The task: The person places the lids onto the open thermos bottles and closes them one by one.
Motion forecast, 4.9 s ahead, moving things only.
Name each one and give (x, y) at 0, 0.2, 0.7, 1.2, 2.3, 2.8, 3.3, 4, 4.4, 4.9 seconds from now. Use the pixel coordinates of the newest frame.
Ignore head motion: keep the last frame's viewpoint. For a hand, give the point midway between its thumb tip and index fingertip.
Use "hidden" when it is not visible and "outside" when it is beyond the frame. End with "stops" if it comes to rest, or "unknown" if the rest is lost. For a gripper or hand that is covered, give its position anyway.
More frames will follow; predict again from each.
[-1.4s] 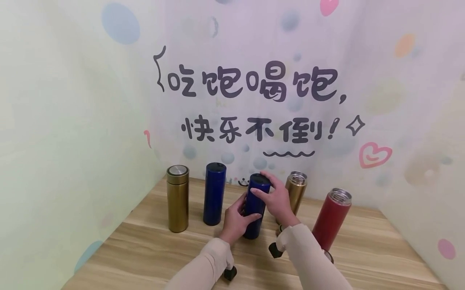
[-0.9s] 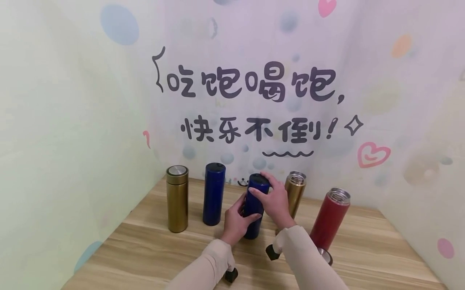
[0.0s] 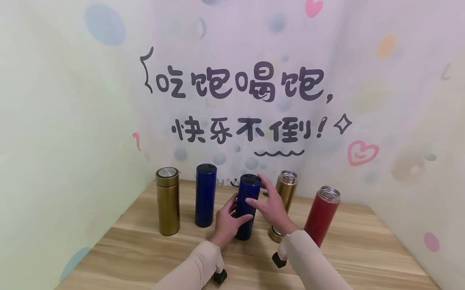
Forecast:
blue thermos bottle: (246, 210) (247, 210) (246, 210) (246, 207) (238, 199) stops
blue thermos lid: (250, 181) (250, 181) (250, 181) (250, 178) (241, 172) stops
gold lid with silver top: (275, 234) (275, 234) (275, 234) (275, 234) (278, 232) (278, 231) (277, 231) (280, 225) (282, 226) (283, 228)
left hand: (243, 201) (243, 202) (244, 201) (244, 198) (236, 191) (235, 191) (232, 195) (249, 197) (260, 197) (277, 182)
right hand: (252, 185) (256, 190) (265, 206) (272, 219) (274, 228) (274, 231) (276, 228) (276, 222) (279, 224) (281, 226)

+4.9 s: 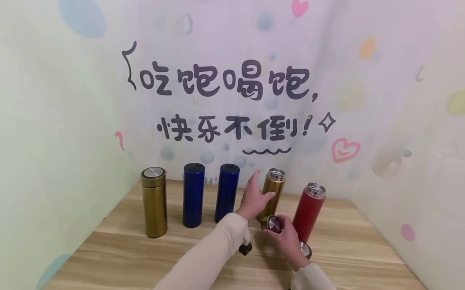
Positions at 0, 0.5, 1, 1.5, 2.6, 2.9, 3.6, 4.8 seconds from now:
gold thermos bottle: (271, 195) (271, 195) (271, 197) (267, 200) (258, 203) stops
gold lid with silver top: (272, 225) (272, 228) (277, 228) (278, 227) (281, 211) (283, 198) (278, 181) (265, 176)
left hand: (266, 180) (272, 176) (273, 183) (268, 185) (261, 188) stops
right hand: (269, 223) (268, 227) (273, 226) (274, 225) (279, 207) (282, 194) (278, 177) (261, 172)

